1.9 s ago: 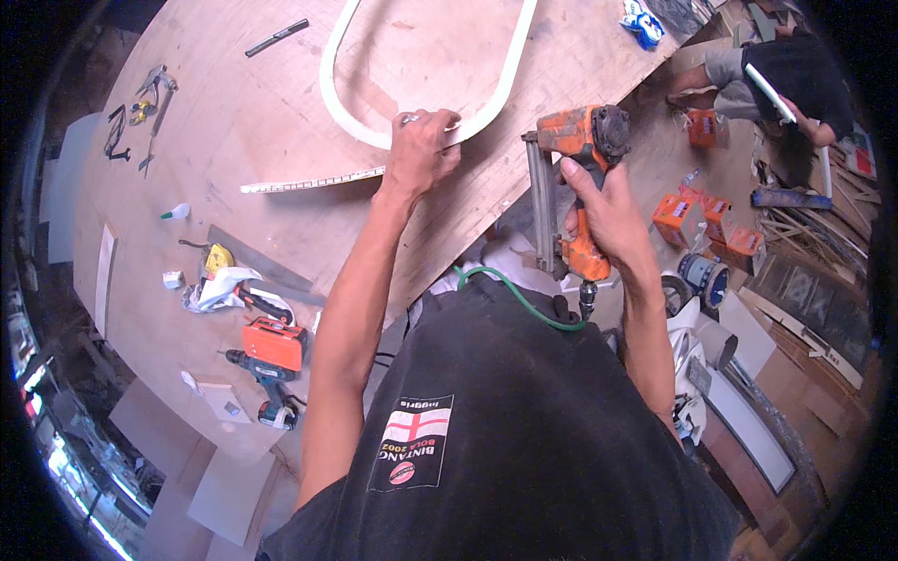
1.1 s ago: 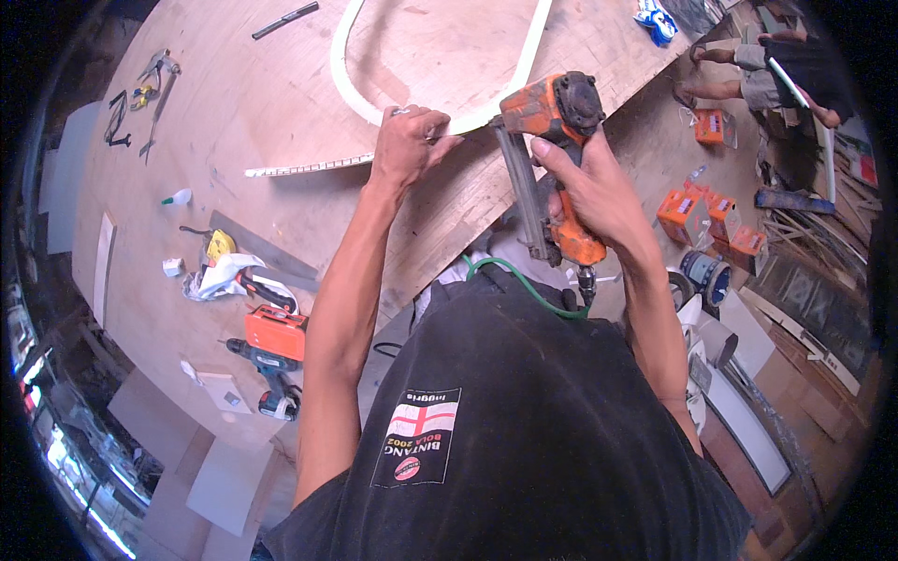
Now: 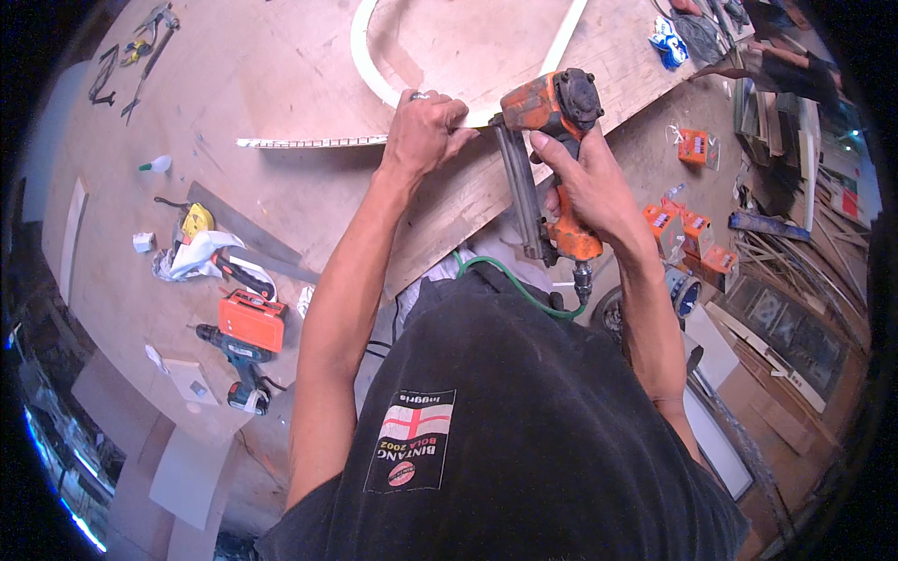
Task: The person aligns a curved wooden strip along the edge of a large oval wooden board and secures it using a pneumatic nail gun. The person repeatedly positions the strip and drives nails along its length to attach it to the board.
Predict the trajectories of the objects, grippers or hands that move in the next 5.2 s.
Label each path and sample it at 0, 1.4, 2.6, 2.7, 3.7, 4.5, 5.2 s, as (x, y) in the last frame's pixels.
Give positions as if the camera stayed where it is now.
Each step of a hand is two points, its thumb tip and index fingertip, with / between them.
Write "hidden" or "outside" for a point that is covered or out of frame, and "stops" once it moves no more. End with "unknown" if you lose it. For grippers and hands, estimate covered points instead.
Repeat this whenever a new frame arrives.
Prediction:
orange pneumatic nail gun: (551, 149) (608, 176) (591, 172) (588, 169) (546, 151) (580, 166) (588, 172)
notched flexible wooden strip: (340, 142) (350, 143) (307, 149) (307, 149) (322, 136) stops
white oval wooden frame: (494, 112) (510, 99) (500, 111) (500, 111) (496, 111) (514, 107) (509, 109)
left hand: (473, 135)/(457, 123) (478, 123)/(479, 96) (418, 136)/(420, 113) (418, 136)/(420, 113) (440, 130)/(434, 115) stops
right hand: (535, 137)/(545, 115) (610, 159)/(609, 150) (588, 160)/(595, 142) (584, 158)/(591, 139) (529, 135)/(550, 116) (575, 147)/(584, 135) (593, 148)/(588, 143)

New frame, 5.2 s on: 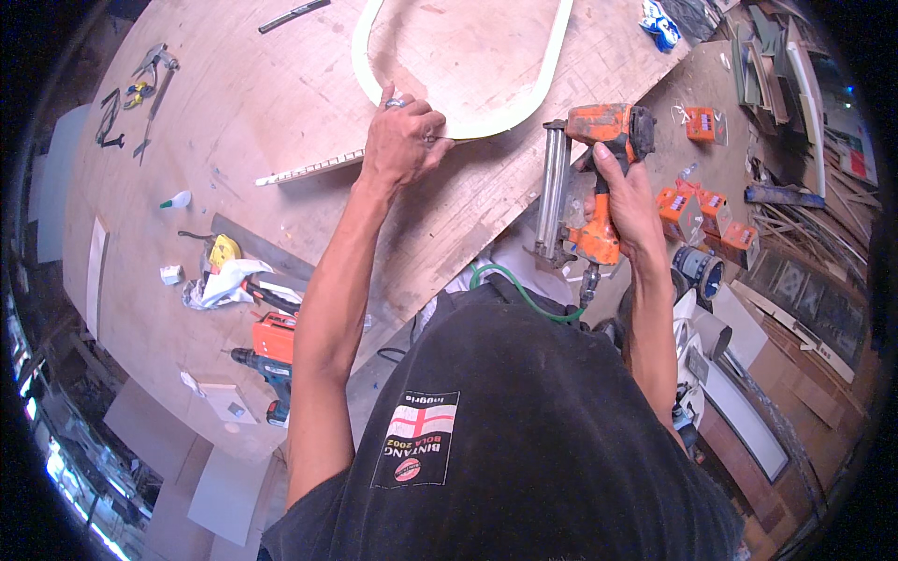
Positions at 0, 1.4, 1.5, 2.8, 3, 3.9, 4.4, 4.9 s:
orange pneumatic nail gun: (596, 168) (599, 72) (595, 70) (603, 67) stops
white oval wooden frame: (514, 115) (488, 124) (486, 127) (531, 101) stops
left hand: (446, 142)/(440, 129) (428, 151)/(431, 130) (426, 153)/(429, 131) (440, 146)/(443, 128) stops
right hand: (598, 146)/(593, 140) (615, 59)/(610, 75) (611, 57)/(609, 79) (472, 145)/(464, 125) (472, 146)/(465, 126) (475, 148)/(464, 123) (486, 143)/(479, 125) (486, 141)/(477, 125)

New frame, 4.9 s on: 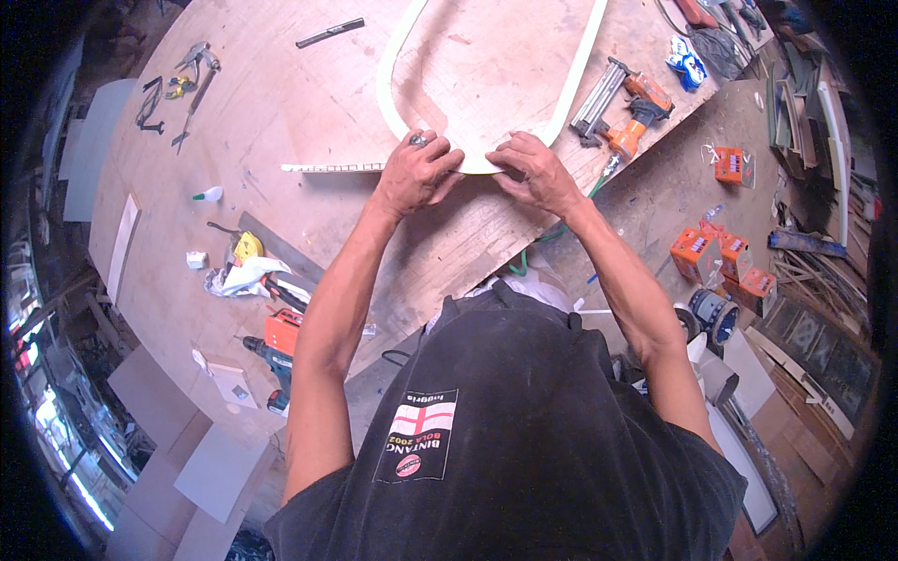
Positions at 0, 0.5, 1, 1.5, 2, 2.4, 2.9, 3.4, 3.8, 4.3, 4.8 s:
orange pneumatic nail gun: (623, 107) (623, 107) (622, 112) (654, 212) (576, 216) (543, 213) (541, 210) (539, 210) (550, 213) (523, 211) (521, 215)
white oval wooden frame: (547, 136) (523, 154) (527, 149) (536, 149) stops
right hand: (501, 174)/(493, 158) (531, 154)/(546, 119) (621, 137)/(623, 145) (649, 227)/(666, 209) (574, 224)/(594, 206) (533, 220)/(557, 188) (531, 218)/(558, 189) (527, 216)/(555, 206) (537, 218)/(565, 200) (513, 220)/(544, 193) (510, 222)/(543, 195)

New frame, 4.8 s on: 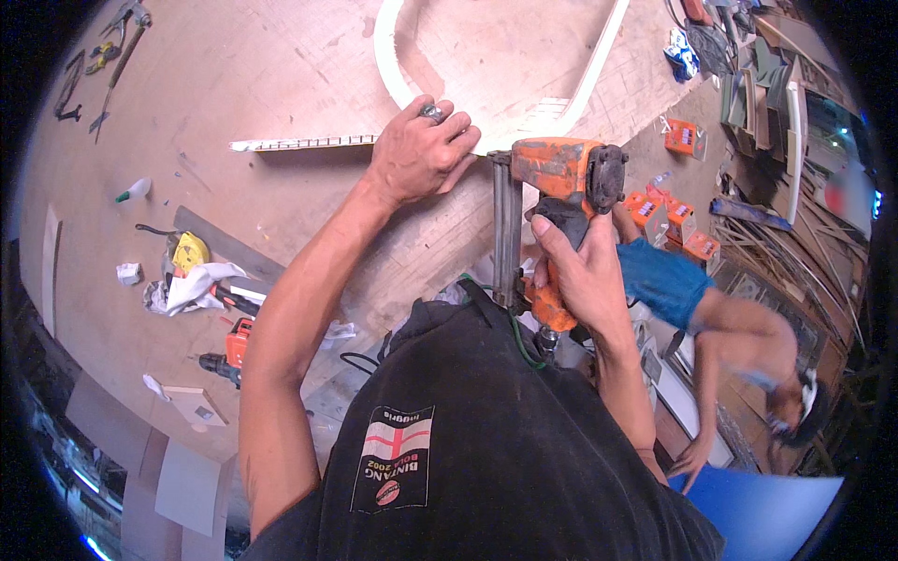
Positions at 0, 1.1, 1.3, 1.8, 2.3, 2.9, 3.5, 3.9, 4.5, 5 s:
orange pneumatic nail gun: (556, 216) (608, 223) (638, 237) (652, 249) (647, 129) (586, 55) (625, 72) stops
notched flexible wooden strip: (333, 142) (333, 139) (333, 137) (335, 138) (331, 145) (331, 146) (333, 151) (360, 142) (365, 133) (367, 107)
white oval wooden frame: (551, 128) (548, 130) (549, 130) (542, 122) (538, 108) (520, 102) (550, 114) (563, 114) stops
left hand: (467, 155)/(467, 137) (461, 153)/(463, 134) (458, 154)/(461, 134) (450, 150)/(452, 129) (449, 150)/(443, 119) (429, 155)/(433, 134) (446, 157)/(430, 108) (270, 135)/(218, 166) (268, 105)/(234, 107) (292, 51)/(257, 47)
right hand: (538, 221)/(562, 187) (597, 219)/(616, 202) (636, 226)/(648, 211) (653, 240)/(660, 225) (651, 118)/(643, 109) (602, 49)/(596, 58) (605, 88)/(612, 72) (466, 156)/(465, 117) (466, 150)/(463, 126) (465, 148)/(462, 126)

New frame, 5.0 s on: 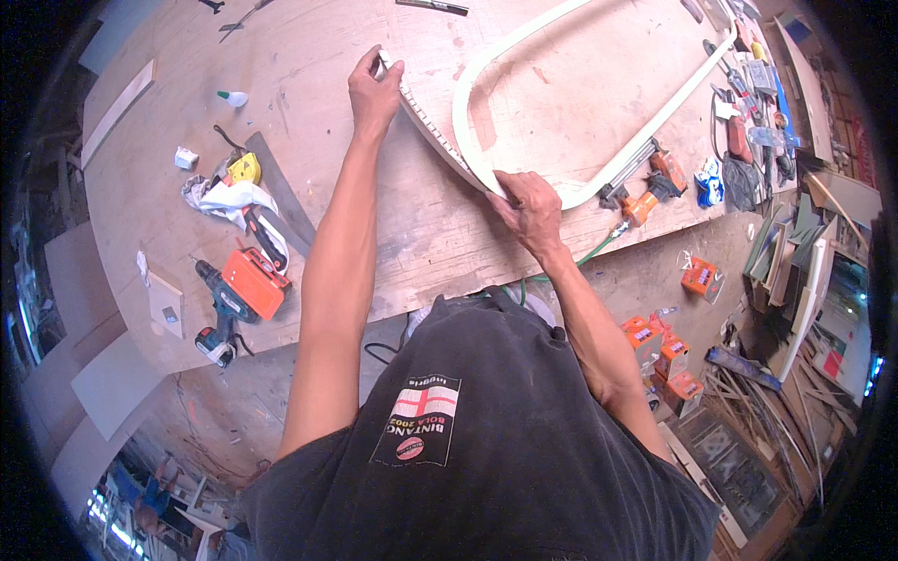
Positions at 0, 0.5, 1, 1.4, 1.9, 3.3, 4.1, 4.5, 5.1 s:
notched flexible wooden strip: (435, 132) (433, 129) (426, 119) (426, 116) (424, 117) (424, 117) (419, 120) (416, 114) (414, 112)
left hand: (402, 64)/(379, 47) (397, 63)/(362, 47) (481, 190)/(498, 168) (477, 179)/(495, 172) (475, 178)/(493, 174) (481, 195)/(501, 182) (481, 201)/(497, 188) (480, 197)/(495, 184) (476, 196)/(493, 183)
right hand: (494, 195)/(498, 176) (494, 196)/(497, 177) (491, 198)/(497, 176) (510, 210)/(518, 187) (511, 210)/(517, 190) (525, 215)/(530, 194) (513, 218)/(519, 199) (536, 211)/(556, 186) (643, 209)/(641, 206)

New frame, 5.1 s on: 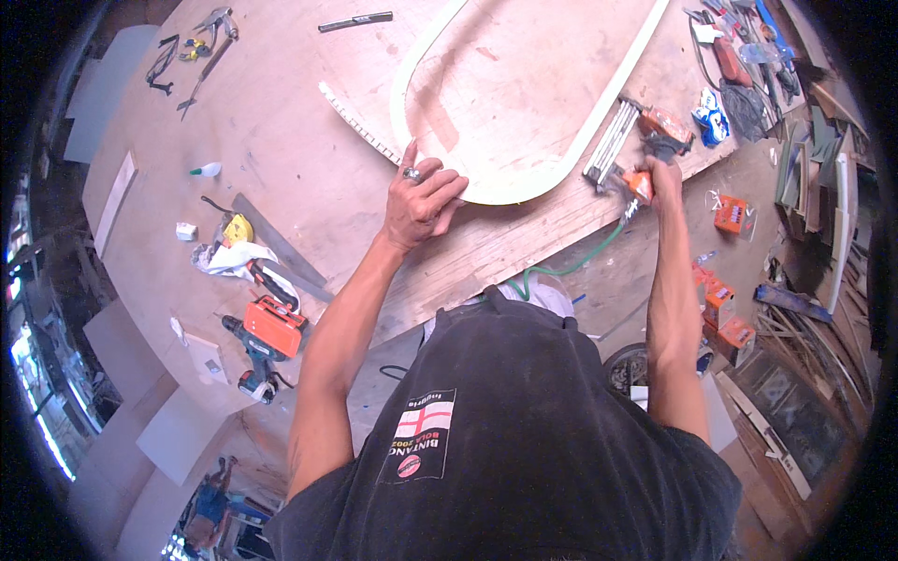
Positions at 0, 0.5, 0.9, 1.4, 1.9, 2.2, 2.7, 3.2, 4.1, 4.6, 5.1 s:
orange pneumatic nail gun: (636, 149) (612, 254) (527, 256) (524, 252) (530, 254) (513, 248) (498, 246) (541, 253) (630, 173) (612, 130) (612, 134)
white oval wooden frame: (546, 181) (548, 186) (545, 185) (545, 186) (545, 186) (544, 185) (543, 185) (548, 184) (544, 164) (538, 157) (531, 159)
left hand: (455, 199)/(466, 183) (464, 204)/(474, 185) (464, 204)/(474, 186) (467, 203)/(476, 186) (468, 204)/(478, 188) (468, 204)/(478, 186) (468, 203)/(478, 187) (468, 201)/(477, 184) (465, 193)/(453, 171) (473, 196)/(448, 175) (444, 195)/(448, 171)
right hand: (645, 163)/(643, 160) (603, 272)/(605, 261) (512, 270)/(528, 247) (514, 265)/(535, 244) (518, 267)/(539, 254) (503, 264)/(522, 249) (488, 262)/(513, 239) (529, 258)/(555, 236) (644, 154)/(641, 146) (629, 122)/(625, 133) (630, 134)/(637, 158)

